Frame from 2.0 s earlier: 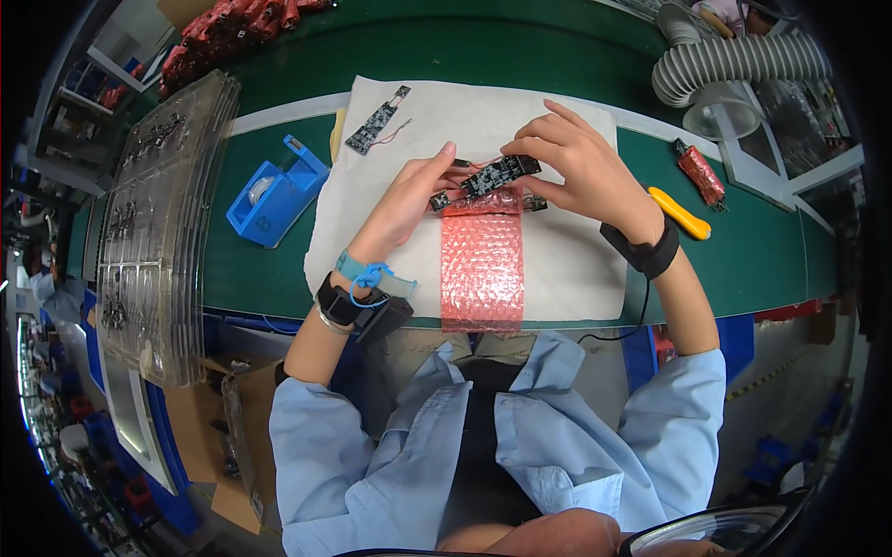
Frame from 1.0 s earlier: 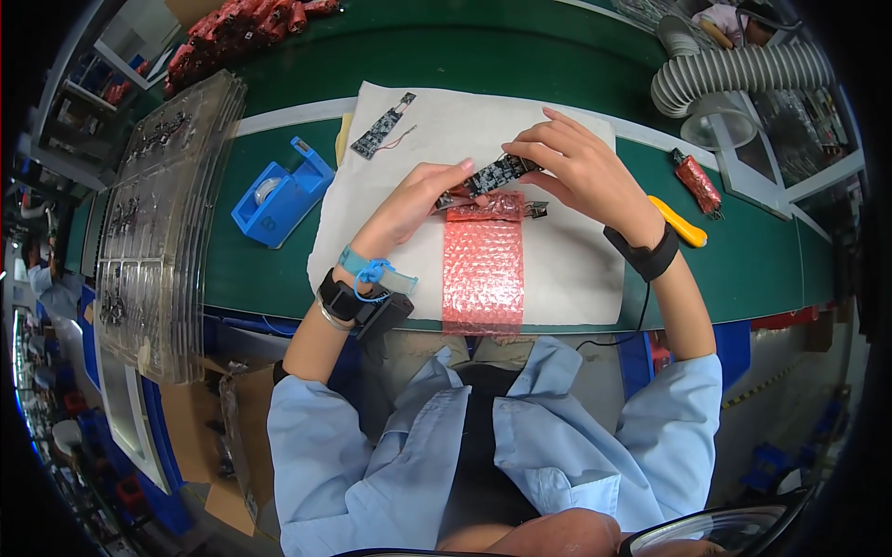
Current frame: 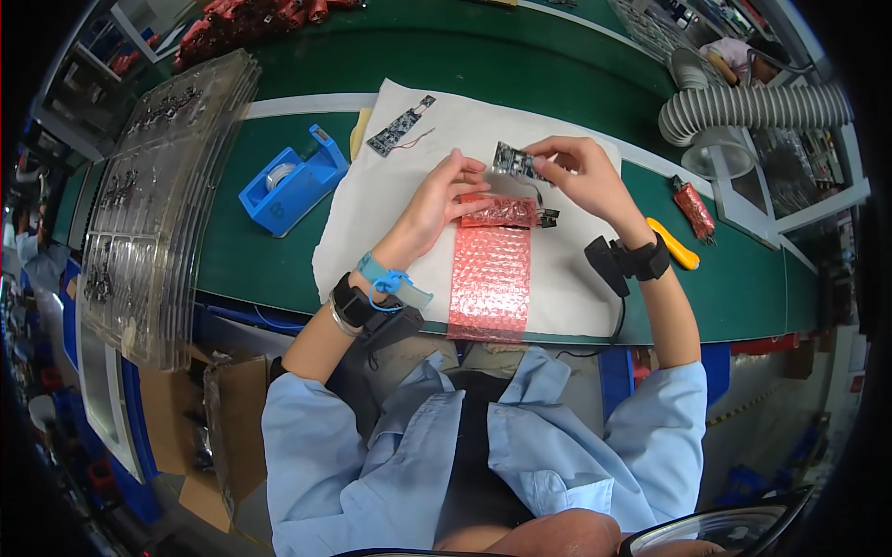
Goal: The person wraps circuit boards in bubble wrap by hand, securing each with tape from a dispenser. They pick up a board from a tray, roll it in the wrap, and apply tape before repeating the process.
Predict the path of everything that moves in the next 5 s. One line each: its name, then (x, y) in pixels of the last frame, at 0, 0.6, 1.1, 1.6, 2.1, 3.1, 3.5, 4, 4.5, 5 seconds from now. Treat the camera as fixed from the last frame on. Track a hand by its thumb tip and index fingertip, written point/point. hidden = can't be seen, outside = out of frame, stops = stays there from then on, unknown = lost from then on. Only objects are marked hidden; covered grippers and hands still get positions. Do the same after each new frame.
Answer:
pink bubble wrap roll with boards inside: (492, 258) (492, 258) (492, 262) (490, 264) (489, 266) (488, 265) (487, 264) (488, 264) (489, 272) (487, 291)
narrow black circuit board with wires: (521, 164) (501, 207) (502, 200) (508, 205) (505, 210) (497, 223) (498, 214) (499, 216) (494, 240) hidden
left hand: (469, 160)/(490, 176) (466, 163)/(468, 150) (482, 209)/(482, 192) (480, 213)/(479, 198) (477, 216)/(480, 199) (470, 238)/(482, 203) (477, 222)/(482, 205) (476, 222)/(482, 203) (472, 254)/(491, 218) (477, 276)/(487, 251)
right hand: (533, 162)/(526, 152) (512, 200)/(508, 199) (509, 215)/(503, 189) (522, 219)/(514, 196) (521, 221)/(518, 202) (511, 227)/(521, 212) (510, 222)/(519, 207) (512, 227)/(511, 203) (517, 244)/(513, 219) (513, 281)/(513, 264)

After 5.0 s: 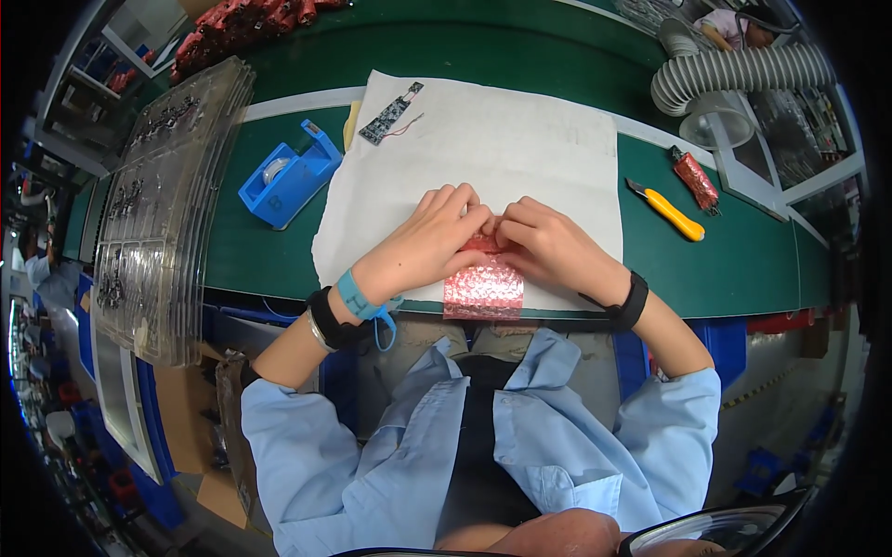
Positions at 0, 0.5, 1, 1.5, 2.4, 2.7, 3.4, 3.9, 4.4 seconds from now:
pink bubble wrap roll with boards inside: (484, 270) (484, 267) (483, 257) (482, 255) (485, 273) (484, 272) (487, 277) (493, 271) (502, 268)
narrow black circuit board with wires: (389, 116) (389, 116) (398, 111) (396, 116) (472, 226) (478, 231) stops
left hand: (473, 255)/(480, 229) (470, 255)/(480, 234) (405, 118)/(380, 102) (412, 112)/(403, 113) (468, 228)/(468, 238) (473, 232)/(467, 242) (477, 235)/(465, 250) (511, 294)/(493, 247) (516, 301)/(505, 244)
right hand: (509, 258)/(508, 241) (512, 257)/(502, 226) (510, 255)/(500, 224) (508, 251)/(500, 222) (506, 253)/(500, 209) (504, 254)/(506, 198) (506, 257)/(510, 226) (510, 255)/(513, 230) (514, 251)/(503, 213)

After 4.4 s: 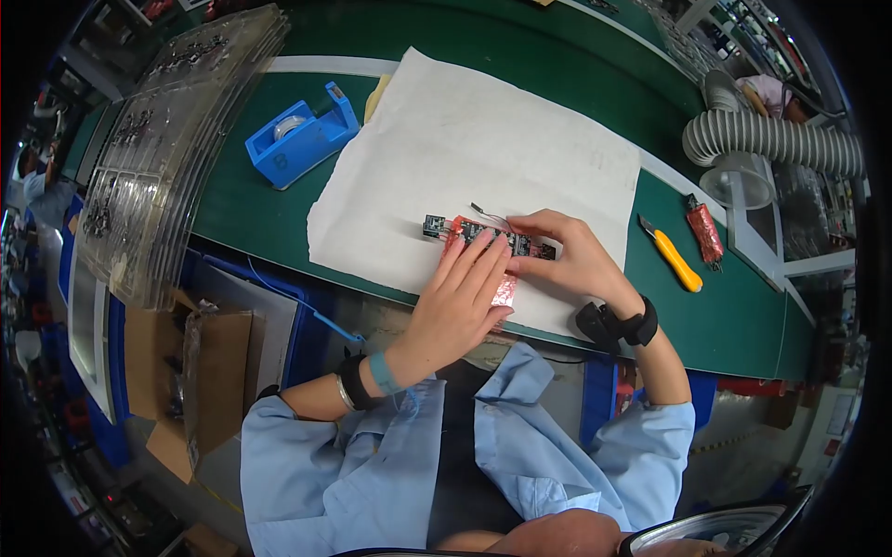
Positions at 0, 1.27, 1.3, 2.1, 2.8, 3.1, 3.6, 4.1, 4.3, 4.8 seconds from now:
pink bubble wrap roll with boards inside: (499, 276) (476, 272) (477, 273) (472, 283) (479, 288) (477, 281) (490, 239) (480, 218) stops
narrow black circuit board with wires: (486, 237) (485, 243) (485, 243) (486, 260) (497, 285) (496, 277) (514, 200) (495, 169) (494, 167) hidden
left hand: (506, 313)/(509, 253) (485, 217)/(480, 218) (486, 218)/(480, 217) (472, 264)/(475, 234) (466, 292)/(475, 256) (463, 282)/(480, 245) (495, 202)/(507, 174) (479, 175)/(501, 143) (474, 175)/(499, 145) (470, 179)/(497, 149)
right hand: (515, 262)/(512, 221) (512, 265)/(506, 223) (513, 264)/(507, 223) (509, 279)/(501, 243) (515, 276)/(511, 257) (511, 284)/(508, 255) (532, 203)/(538, 176) (515, 180)/(527, 159) (514, 181)/(529, 163) (511, 196)/(522, 179)

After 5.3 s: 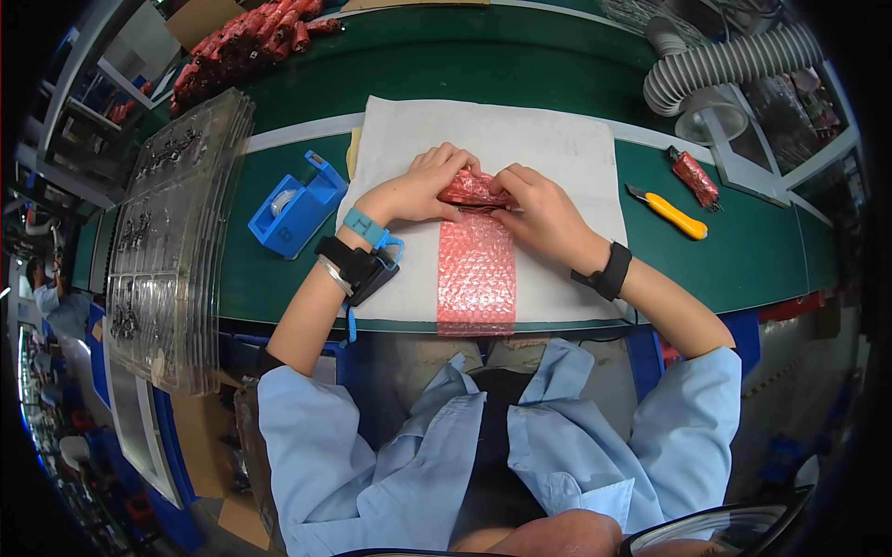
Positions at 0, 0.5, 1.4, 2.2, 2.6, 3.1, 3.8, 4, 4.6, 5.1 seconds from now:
pink bubble wrap roll with boards inside: (477, 240) (476, 240) (476, 251) (478, 258) (476, 264) (497, 258) (486, 252) (471, 255) (480, 215) (483, 210)
left hand: (458, 216)/(477, 171) (453, 215)/(474, 169) (462, 222)/(470, 190) (464, 250)/(469, 210) (464, 262)/(472, 225) (477, 274)/(482, 225) (476, 263)/(475, 220) (459, 259)/(457, 220) (486, 210)/(487, 193) (509, 198)/(510, 196)
right hand: (501, 212)/(502, 190) (501, 215)/(492, 187) (496, 221)/(499, 201) (566, 247)/(565, 214) (568, 259)/(571, 224) (556, 252)/(560, 220) (564, 237)/(559, 209) (575, 244)/(570, 215) (585, 262)/(578, 234) (499, 320)/(477, 275)

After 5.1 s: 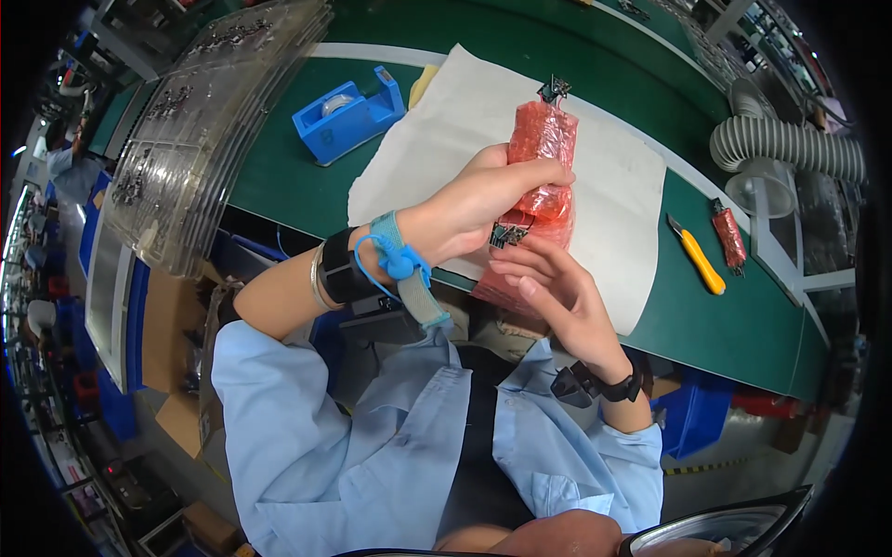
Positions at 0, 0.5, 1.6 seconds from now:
pink bubble wrap roll with boards inside: (539, 174) (531, 173) (526, 205)
left hand: (571, 170)/(568, 172) (555, 167)/(555, 160) (510, 187)/(509, 154)
right hand: (519, 287)/(510, 237) (558, 260)/(564, 222) (553, 249)/(560, 250)

